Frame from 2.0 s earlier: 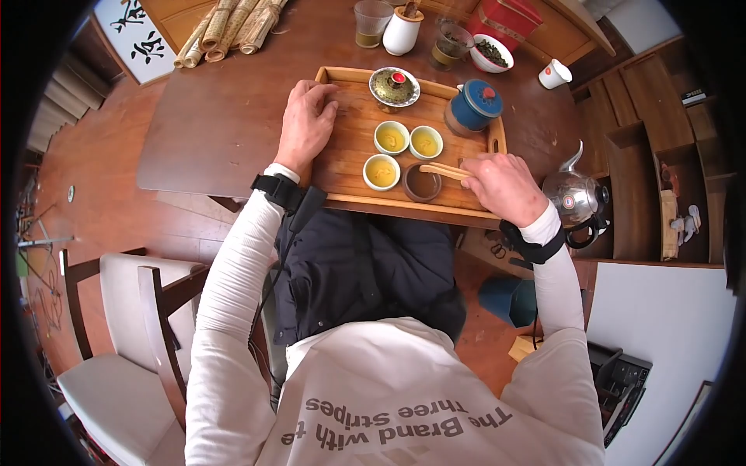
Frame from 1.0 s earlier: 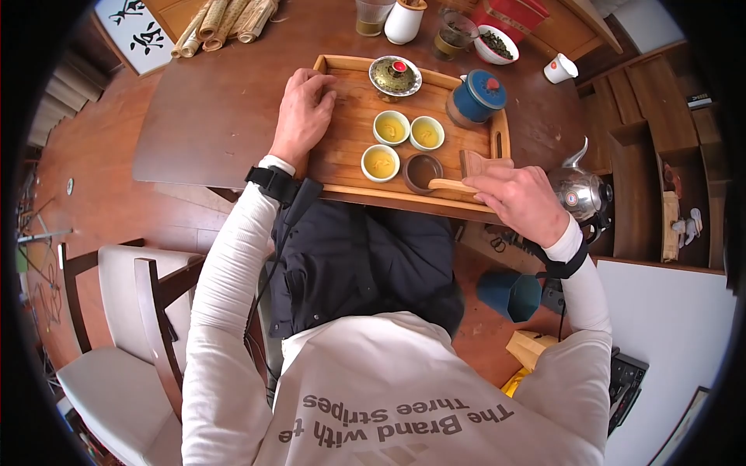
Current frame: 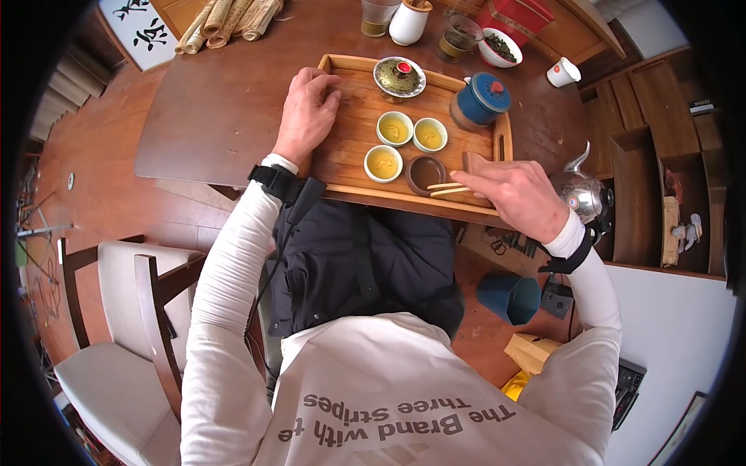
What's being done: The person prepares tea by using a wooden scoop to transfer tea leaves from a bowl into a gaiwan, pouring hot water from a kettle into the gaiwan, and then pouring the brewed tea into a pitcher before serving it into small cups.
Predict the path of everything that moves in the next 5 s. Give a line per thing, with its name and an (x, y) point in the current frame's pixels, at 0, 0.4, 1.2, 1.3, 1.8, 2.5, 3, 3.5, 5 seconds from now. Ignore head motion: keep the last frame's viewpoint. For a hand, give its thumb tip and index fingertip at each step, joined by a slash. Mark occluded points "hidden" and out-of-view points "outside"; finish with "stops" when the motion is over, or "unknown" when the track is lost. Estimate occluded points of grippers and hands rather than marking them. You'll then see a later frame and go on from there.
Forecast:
bamboo tea tongs: (457, 188) (454, 186) (457, 189) (458, 189) (459, 191) (515, 117) (509, 111) (516, 114) (510, 121)
blue ceramic lid with red knob: (491, 92) (491, 92) (504, 98) (503, 99) (510, 93) (381, 69) (346, 93) (349, 100) (350, 102)
brown clay teacup: (425, 175) (425, 175) (425, 175) (425, 175) (430, 173) (477, 100) (484, 82) (504, 83) (499, 89)
left hand: (335, 94)/(337, 82) (336, 92)/(337, 82) (500, 94)/(499, 79) (500, 96)/(498, 82) (502, 85)/(500, 78) (371, 63)/(367, 53) (337, 93)/(334, 81) (338, 104)/(339, 92) (340, 107)/(340, 92)
right hand: (488, 191)/(466, 176) (480, 187)/(474, 182) (483, 195)/(486, 191) (484, 196)/(487, 192) (487, 197)/(486, 191) (534, 128)/(529, 122) (511, 121)/(503, 111) (514, 126)/(502, 114) (508, 135)/(496, 121)

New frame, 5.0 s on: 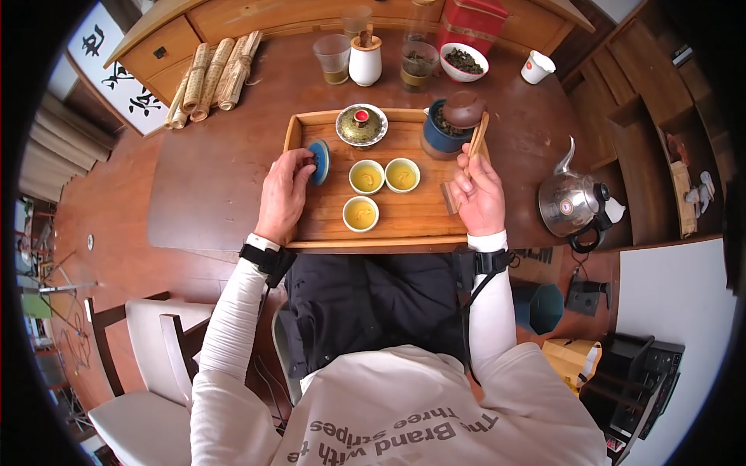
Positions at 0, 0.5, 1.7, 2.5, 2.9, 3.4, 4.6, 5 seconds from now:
bamboo tea tongs: (477, 142) (476, 141) (430, 228) (434, 181) (422, 181) (431, 181) (479, 131) (488, 132)
brown clay teacup: (463, 110) (463, 110) (410, 212) stops
pale green teacup: (402, 176) (402, 176) (402, 176) (402, 176) (402, 176) (408, 171) (455, 103) (478, 98)
right hand: (478, 157)/(463, 146) (477, 157)/(462, 145) (463, 233)/(437, 220) (459, 180)/(450, 175) (445, 174)/(440, 169) (454, 179)/(452, 177) (480, 149)/(480, 134) (485, 149)/(477, 135)

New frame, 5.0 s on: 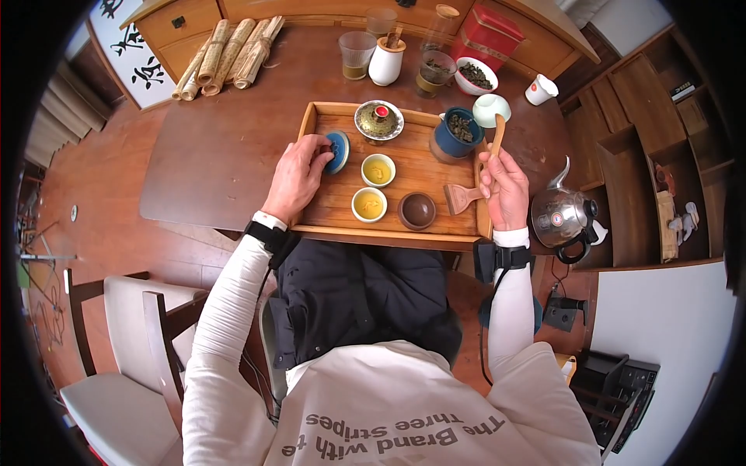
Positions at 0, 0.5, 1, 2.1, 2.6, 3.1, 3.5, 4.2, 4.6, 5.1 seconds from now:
bamboo tea tongs: (497, 142) (486, 151) (487, 152) (435, 181) (432, 178) (404, 174) (394, 177) (400, 178) (439, 156) (481, 135)
pale green teacup: (491, 111) (481, 122) (482, 125) (414, 170) stops
pale green teacup: (378, 170) (378, 170) (378, 170) (378, 170) (378, 170) (378, 170) (378, 170) (379, 169) (411, 141) (455, 115)
right hand: (492, 157)/(485, 144) (482, 167)/(475, 155) (484, 168)/(477, 157) (457, 183)/(446, 175) (453, 176)/(450, 170) (426, 171)/(425, 166) (420, 172)/(415, 169) (429, 178)/(422, 171) (468, 163)/(458, 154) (494, 147)/(492, 135)

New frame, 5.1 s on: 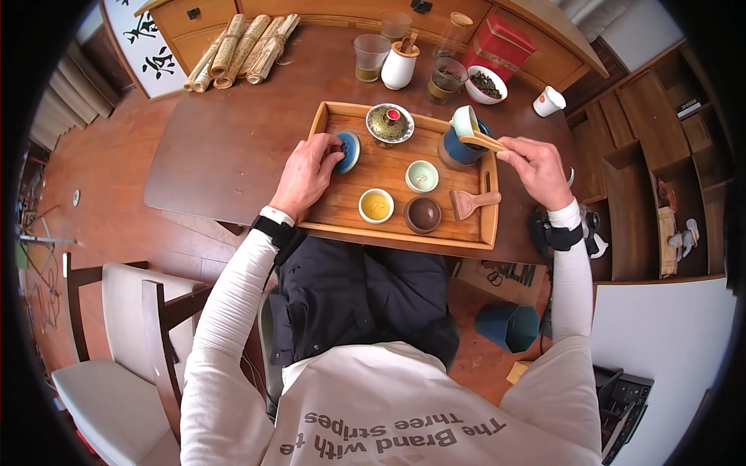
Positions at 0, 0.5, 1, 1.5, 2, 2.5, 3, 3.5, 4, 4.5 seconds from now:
bamboo tea tongs: (490, 143) (503, 152) (510, 154) (502, 158) (441, 172) (401, 177) (402, 175) (403, 204) (404, 206) (394, 214)
pale green teacup: (465, 122) (491, 123) (506, 124) (496, 133) (416, 146) (383, 166) stops
right hand: (502, 156)/(501, 144) (501, 165)/(495, 154) (509, 169)/(498, 156) (500, 176)/(491, 163) (456, 184)/(454, 169) (428, 179)/(420, 173) (426, 173)/(419, 166) (426, 195)/(422, 189) (427, 199)/(424, 195) (422, 213)/(418, 206)

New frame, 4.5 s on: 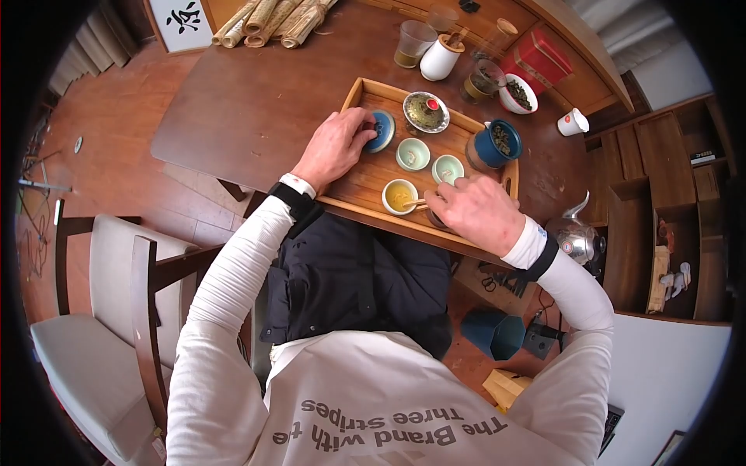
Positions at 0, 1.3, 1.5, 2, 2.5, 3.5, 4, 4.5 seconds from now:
bamboo tea tongs: (421, 204) (430, 209) (444, 200) (516, 152) (534, 159) (520, 173) stops
pale green teacup: (400, 197) (405, 198) (417, 187) (493, 128) (527, 131) (522, 142) stops
right hand: (448, 208)/(446, 200) (457, 213)/(445, 204) (472, 205)/(458, 194) (527, 167)/(525, 153) (531, 171)/(529, 157) (520, 180)/(515, 168) stops

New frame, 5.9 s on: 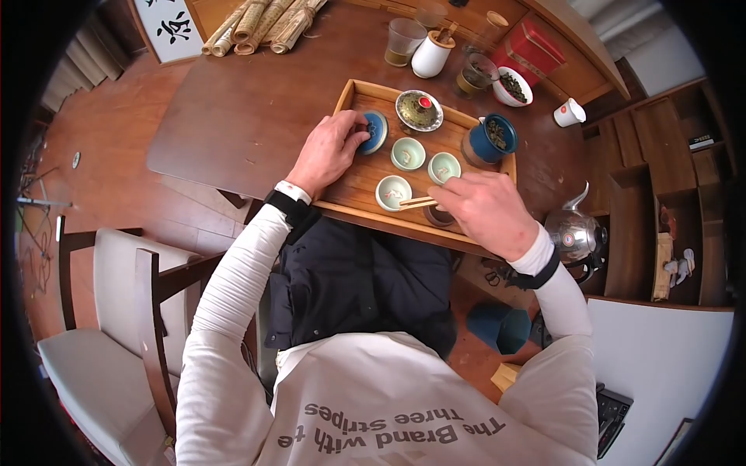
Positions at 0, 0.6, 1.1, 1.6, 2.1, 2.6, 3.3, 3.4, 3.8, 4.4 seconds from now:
bamboo tea tongs: (424, 202) (491, 206) (491, 210) (493, 210) (484, 211) (459, 61) (459, 16) (456, 20) (453, 23) (490, 143)
blue ceramic lid with red knob: (372, 132) (414, 117) (505, 136) (508, 137) (502, 133) stops
left hand: (365, 134)/(361, 124) (416, 119)/(416, 106) (511, 135)/(508, 126) (514, 138)/(516, 123) (490, 207)/(490, 208) (465, 62)/(454, 71) (466, 14)/(456, 17) (464, 17)/(453, 19) (462, 23)/(449, 21) (495, 148)/(489, 142)
right hand: (448, 208)/(448, 201) (494, 218)/(503, 210) (494, 224)/(506, 215) (496, 225)/(506, 215) (487, 217)/(469, 220) (501, 212)/(497, 208) (489, 215)/(492, 212) (489, 215)/(491, 212) (488, 214)/(491, 213) (509, 220)/(509, 210)

